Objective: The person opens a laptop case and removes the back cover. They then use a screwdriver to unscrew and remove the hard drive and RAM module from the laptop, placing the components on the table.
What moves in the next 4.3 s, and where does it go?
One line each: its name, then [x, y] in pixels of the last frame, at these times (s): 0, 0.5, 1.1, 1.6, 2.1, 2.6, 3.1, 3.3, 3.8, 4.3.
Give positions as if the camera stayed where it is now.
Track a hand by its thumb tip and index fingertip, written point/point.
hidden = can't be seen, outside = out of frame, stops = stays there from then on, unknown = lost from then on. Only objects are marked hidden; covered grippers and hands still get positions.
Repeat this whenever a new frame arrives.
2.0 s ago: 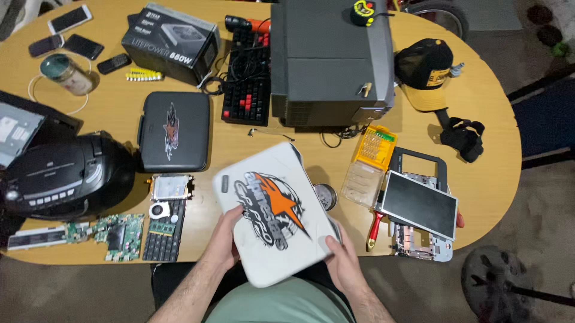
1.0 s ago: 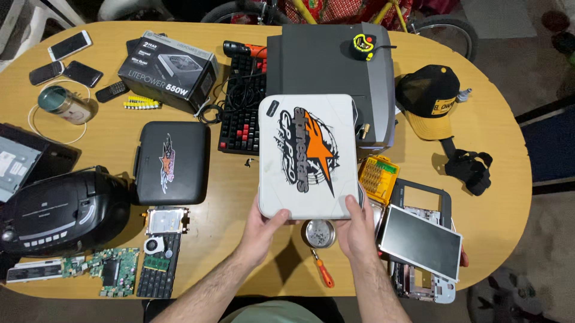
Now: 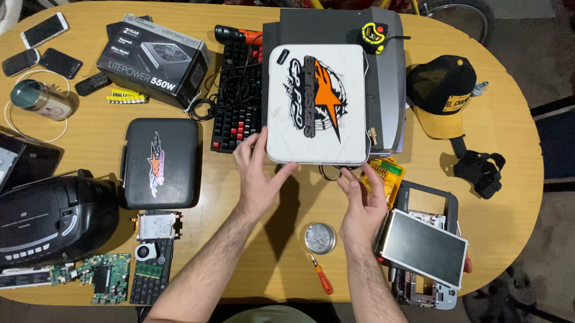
white laptop with orange star sticker: [317, 105] [310, 130] stops
thin black cable with connectors: [252, 174] [252, 174] [252, 174] [252, 174] [252, 174] [252, 174] [252, 174] [252, 174] [260, 172] [216, 252]
left hand: [296, 170]/[266, 133] [281, 230]/[281, 213] [254, 303]/[265, 245] [242, 286]/[256, 250] [260, 290]/[273, 317] [233, 268]/[237, 280] outside [277, 271]/[287, 277] [259, 270]/[262, 268] [229, 261]/[235, 255]
right hand: [352, 188]/[366, 169] [279, 278]/[269, 241] [284, 298]/[252, 242] [226, 288]/[230, 300] [231, 289]/[231, 316] [265, 254]/[261, 259] [244, 277]/[229, 312] [248, 237]/[252, 247] [285, 187]/[286, 186] [243, 284]/[243, 285]

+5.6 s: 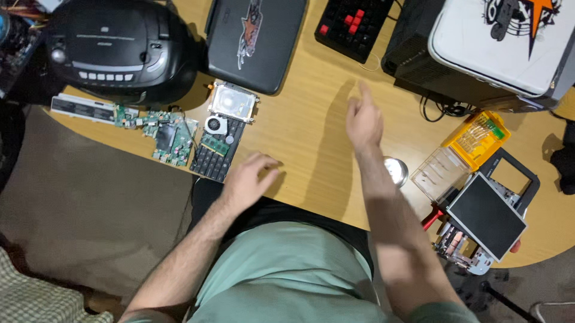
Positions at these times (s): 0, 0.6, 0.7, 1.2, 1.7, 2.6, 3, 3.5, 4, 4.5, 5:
thin pale yellow wire: [371, 66] [324, 140] [317, 177] [305, 219] [307, 222] [320, 177] [374, 66] stops
short white ribbon cable: hidden hidden hidden hidden hidden hidden hidden hidden hidden [338, 151] [317, 192]
left hand: [280, 178]/[280, 171] [291, 180]/[293, 172] [303, 191]/[305, 179] [301, 211]/[305, 205] [302, 220]/[304, 217] [306, 224]/[307, 204] [306, 209]/[307, 195] [297, 177]/[286, 182] [297, 200]/[293, 199] [303, 188]/[303, 182] [309, 195]/[311, 191]
right hand: [349, 108]/[356, 90] [336, 148]/[333, 161] [328, 181]/[329, 187] [320, 222]/[317, 223] [309, 231]/[305, 233] [328, 185]/[326, 187] [359, 111]/[362, 101] [315, 157]/[316, 147] [398, 99]/[410, 97] [340, 161]/[338, 160] [320, 190]/[316, 184]

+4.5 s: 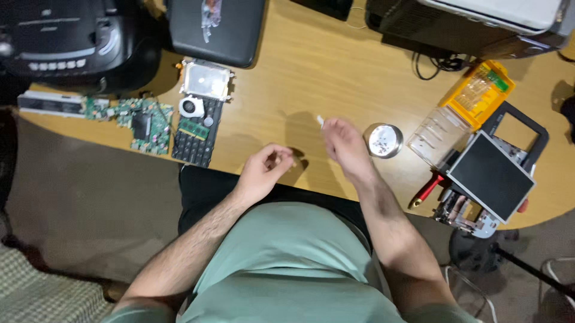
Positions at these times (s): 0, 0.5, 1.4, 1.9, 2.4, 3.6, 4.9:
short white ribbon cable: [321, 121] [300, 167] [299, 181] [298, 174] [279, 166] [167, 89] [167, 89]
left hand: [291, 165]/[291, 158] [295, 171]/[297, 167] [305, 199]/[301, 190] [294, 174]/[290, 162] [283, 163]/[280, 151] [236, 147]/[234, 138] [271, 124]/[268, 126]
right hand: [327, 132]/[326, 131] [308, 166]/[304, 159] [304, 175]/[311, 157] [305, 177]/[316, 166] [301, 173]/[307, 162] [285, 168]/[285, 171] [288, 160]/[286, 156]

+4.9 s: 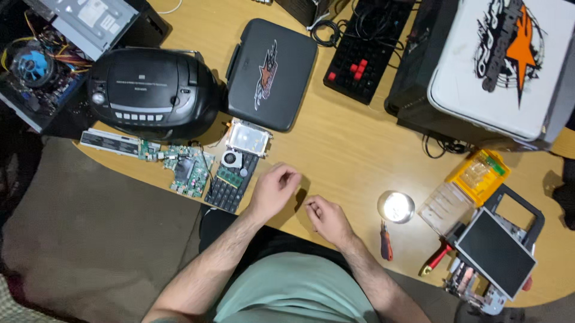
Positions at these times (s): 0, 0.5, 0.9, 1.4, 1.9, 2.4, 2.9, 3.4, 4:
white ribbon cable with blue tip: hidden hidden hidden [324, 115] [318, 206] [329, 219] [318, 218] [307, 211] hidden
left hand: [301, 180]/[298, 182] [314, 75]/[308, 61] [309, 28]/[306, 28] [308, 119]/[312, 122] [303, 208]/[309, 209] [308, 225]/[314, 222] [306, 223]/[309, 218] [295, 213]/[298, 211] [204, 158]/[207, 152]
right hand: [308, 213]/[306, 209] [306, 194]/[310, 195] [300, 202]/[309, 193] [301, 202]/[304, 198] [321, 204]/[319, 202] [332, 226]/[335, 224] [324, 229]/[326, 227] [316, 232]/[320, 215] [325, 220]/[325, 217]

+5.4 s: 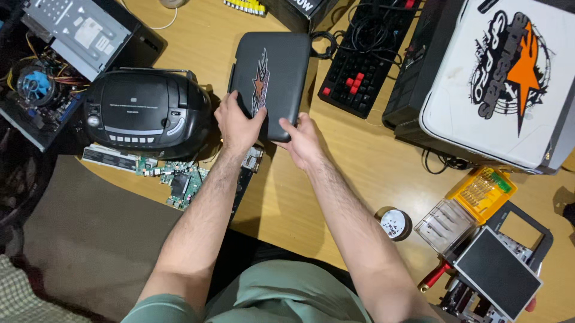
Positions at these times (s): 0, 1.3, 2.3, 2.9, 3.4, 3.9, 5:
dark gray netbook with sticker and white interior: [269, 85] [298, 217] [315, 199] [319, 202] [337, 216] [337, 217] [331, 215]
round metal tin of screws: [394, 223] [394, 223] [395, 220] [420, 194] stops
left hand: [268, 110]/[237, 90] [267, 200]/[263, 196] [290, 183]/[277, 165] [289, 188]/[279, 166] [302, 253]/[326, 202] [303, 259]/[335, 218] [286, 188]/[302, 184]
right hand: [280, 117]/[286, 114] [342, 250]/[348, 238] [381, 236]/[401, 219] [390, 223]/[415, 204] [356, 265]/[372, 238] [356, 261]/[383, 238] [349, 259]/[368, 242]

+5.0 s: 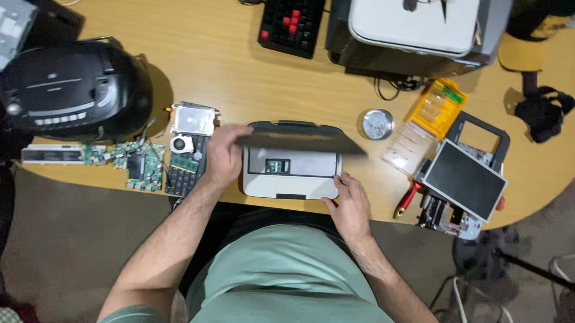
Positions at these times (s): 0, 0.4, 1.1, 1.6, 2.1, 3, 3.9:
dark gray netbook with sticker and white interior: [292, 161] [296, 135] stops
round metal tin of screws: [377, 124] [377, 124] [377, 124] [377, 124] [377, 124] [377, 124] [371, 137]
left hand: [236, 140]/[254, 135] [248, 97]/[252, 102] [251, 181]/[244, 171] [247, 193]/[236, 184] [244, 193]/[237, 185] stops
right hand: [322, 203]/[336, 183] [324, 203]/[338, 180] [335, 217]/[340, 207] [345, 230]/[340, 225] [341, 241]/[336, 228] [366, 153]/[403, 126] [355, 154]/[401, 132]

